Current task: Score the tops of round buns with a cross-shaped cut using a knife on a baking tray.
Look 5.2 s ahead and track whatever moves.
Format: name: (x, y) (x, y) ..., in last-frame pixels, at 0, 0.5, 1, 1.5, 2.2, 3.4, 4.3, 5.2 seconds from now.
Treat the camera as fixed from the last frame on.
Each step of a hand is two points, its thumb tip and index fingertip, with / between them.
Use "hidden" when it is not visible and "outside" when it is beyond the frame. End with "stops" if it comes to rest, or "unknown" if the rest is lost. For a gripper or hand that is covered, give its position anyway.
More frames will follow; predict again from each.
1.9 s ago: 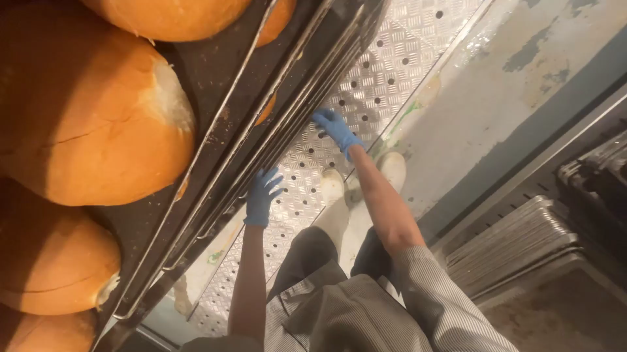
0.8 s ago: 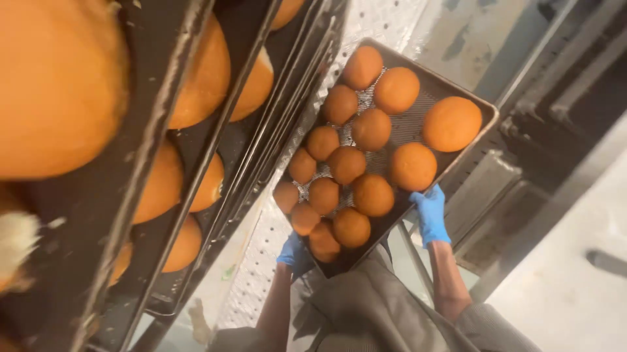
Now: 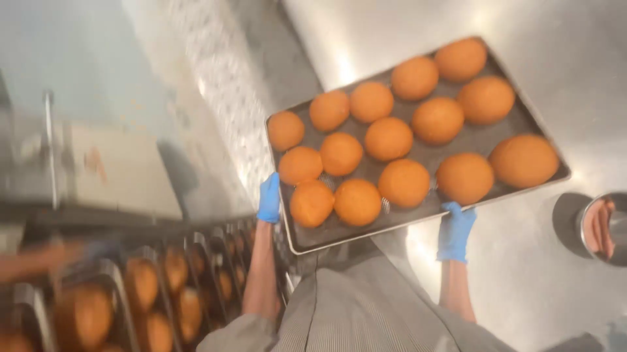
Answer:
dark perforated baking tray: (411, 147) (431, 36) (466, 44) (467, 62) (528, 26) stops
white dough scraper: hidden hidden hidden hidden (573, 74) (574, 109) outside (567, 52)
round golden bun: (464, 178) (460, 92) (474, 121) (445, 137) (490, 88) stops
round golden bun: (524, 161) (526, 100) (537, 143) (490, 174) (520, 125) stops
round golden bun: (405, 183) (407, 86) (420, 93) (410, 96) (444, 88) stops
round golden bun: (358, 202) (355, 54) (385, 59) (390, 47) (439, 5) stops
golden bun with rough brown underside: (285, 130) outside outside outside outside stops
left hand: (277, 175)/(284, 175) outside/(317, 6) outside outside (488, 61)/(510, 46) (569, 82)/(592, 57) outside outside
right hand: (442, 200)/(458, 187) (421, 122)/(439, 125) (424, 142)/(427, 146) (502, 200)/(560, 233) (600, 87)/(605, 83) outside/(623, 117) outside/(554, 4) (531, 99)/(621, 55)

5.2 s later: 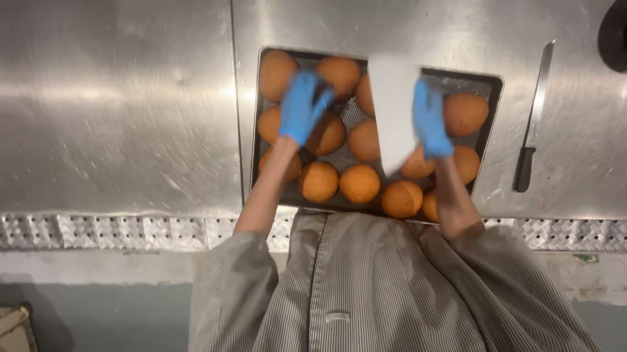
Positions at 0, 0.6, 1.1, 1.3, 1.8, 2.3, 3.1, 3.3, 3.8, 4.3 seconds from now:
white dough scraper: (394, 110) (356, 160) (275, 103) (277, 84) (319, 164) (314, 188) (405, 195) (404, 202) (440, 197) (449, 189)
round golden bun: (402, 198) (402, 198) (402, 198) (402, 198) (402, 198) (402, 198) (413, 193) (416, 192) (421, 189) (440, 175)
round golden bun: (360, 183) (360, 183) (360, 183) (360, 183) (360, 183) (360, 183) (360, 183) (379, 175) (395, 168) (395, 168)
round golden bun: (318, 182) (318, 182) (318, 182) (318, 182) (318, 182) (325, 185) (334, 188) (348, 183) stops
left hand: (332, 90)/(323, 82) (335, 143)/(331, 138) (283, 134)/(270, 132) (301, 137)/(280, 127) (277, 134)/(261, 120) (290, 164)/(271, 159) (345, 181)/(337, 164) (378, 185)/(383, 156) (414, 201)/(400, 171) (414, 176)/(402, 156)
right hand: (412, 152)/(419, 81) (361, 132)/(366, 141) (292, 79)/(290, 86) (290, 64)/(296, 82) (328, 134)/(323, 134) (320, 160)/(325, 172) (419, 174)/(418, 172) (417, 176)/(415, 174) (455, 173)/(450, 182) (463, 165)/(453, 172)

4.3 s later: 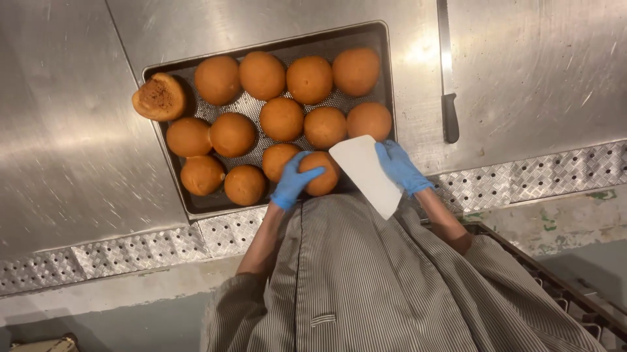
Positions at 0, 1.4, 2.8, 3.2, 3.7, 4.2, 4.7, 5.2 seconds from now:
white dough scraper: (366, 173) (373, 63) stops
long black-handled serrated knife: (447, 66) (435, 102) (275, 138) (347, 169) (260, 133) (264, 131) (267, 145) (332, 115)
round golden bun: (318, 173) (284, 146) (245, 148) (176, 101) (225, 134) (234, 141) (214, 137) (224, 119)
left hand: (325, 171)/(314, 152) (241, 110)/(288, 95) (217, 129)/(260, 86) (141, 101)/(167, 56) (204, 118)/(221, 74) (214, 118)/(233, 83) (189, 113)/(220, 68) (199, 102)/(210, 75)
right hand: (374, 147)/(373, 154) (415, 155)/(428, 144) (300, 190)/(295, 165) (373, 218)/(367, 197) (293, 190)/(287, 160) (289, 183)/(281, 150) (306, 201)/(297, 174) (347, 193)/(353, 156)

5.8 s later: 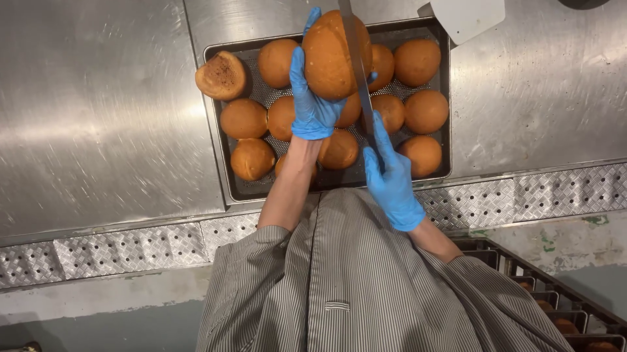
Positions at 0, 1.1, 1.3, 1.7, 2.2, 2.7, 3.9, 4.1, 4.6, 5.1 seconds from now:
long black-handled serrated knife: (362, 83) (361, 106) (386, 155) (499, 128) (474, 114) (488, 98) (358, 95) (363, 127) (364, 79) (357, 93)
round golden bun: (336, 55) (344, 49) (339, 50) (389, 163) (383, 162) stops
round golden bun: (420, 155) (420, 155) (420, 155) (420, 155) (422, 163) (391, 110) (350, 79) (311, 57) (329, 67) (340, 79)
left hand: (302, 53)/(315, 16) (303, 51)/(325, 28) (301, 45)/(322, 19) (395, 163)/(386, 146) (416, 160)/(410, 140) (363, 88)/(387, 93) (317, 76)/(342, 56) (272, 57)/(304, 31) (294, 65)/(303, 32) (297, 56)/(326, 46)
right hand: (367, 153)/(375, 114) (375, 167)/(378, 132) (417, 208)/(422, 185) (460, 162)/(450, 171) (445, 157)/(436, 169) (451, 154)/(440, 166) (369, 152)/(383, 137) (394, 188)/(395, 183) (377, 151)/(384, 112) (372, 158)/(371, 126)

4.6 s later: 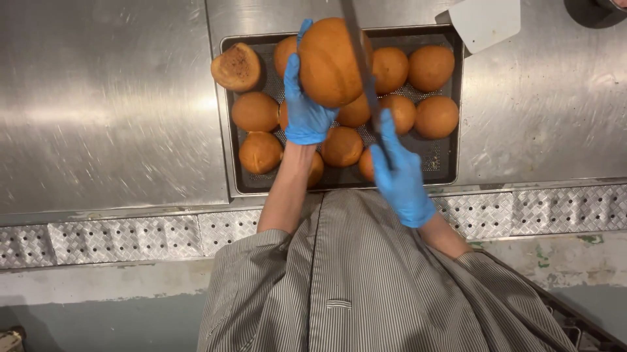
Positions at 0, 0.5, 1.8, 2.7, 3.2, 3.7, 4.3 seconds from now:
long black-handled serrated knife: (366, 78) (359, 91) (363, 78) (376, 78) (505, 184) (536, 149) (415, 87)
round golden bun: (333, 63) (344, 76) (340, 59) (372, 67) (418, 110) (436, 167) (436, 167)
round golden bun: (342, 147) (342, 147) (342, 147) (342, 147) (342, 147) (342, 147) (350, 135)
left hand: (298, 60)/(309, 27) (302, 51)/(331, 43) (302, 62)/(315, 22) (329, 64)/(352, 36) (409, 105)/(416, 99) (425, 146)/(422, 135) (340, 134)/(333, 116)
right hand: (375, 150)/(384, 112) (370, 157)/(371, 126) (370, 153)/(380, 114) (376, 149)/(387, 114) (479, 231)/(495, 213) (485, 205)/(510, 191) (408, 150)/(423, 124)

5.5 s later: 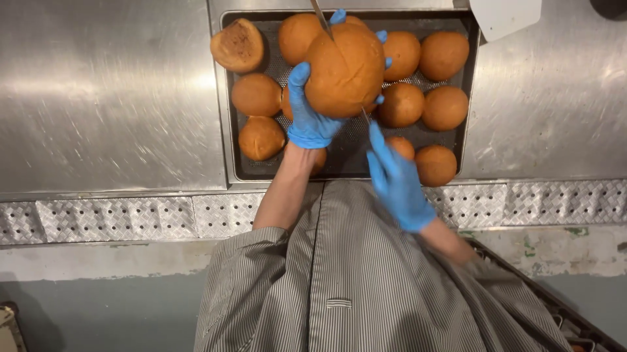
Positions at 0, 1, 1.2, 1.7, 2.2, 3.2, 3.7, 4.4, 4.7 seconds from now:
long black-handled serrated knife: (355, 88) (355, 63) (347, 80) (354, 65) (415, 139) (348, 55) (355, 105) (460, 102) (450, 97)
round golden bun: (344, 70) (340, 51) (328, 50) (352, 59) (287, 29) (332, 36) (320, 33) (364, 156) (364, 156)
left hand: (309, 67)/(342, 30) (300, 47)/(317, 11) (291, 45)/(309, 11) (309, 56)/(339, 33) (248, 37)/(275, 16) (292, 42)/(312, 6) (279, 33)/(304, 8) (366, 142)/(360, 126) (325, 165)/(313, 134)
right hand: (370, 156)/(371, 122) (369, 139)/(375, 101) (371, 171)/(376, 139) (369, 134)/(369, 102) (433, 186)/(431, 163) (360, 133)/(365, 93) (374, 170)/(376, 134) (460, 187)/(474, 162) (455, 177)/(466, 151)

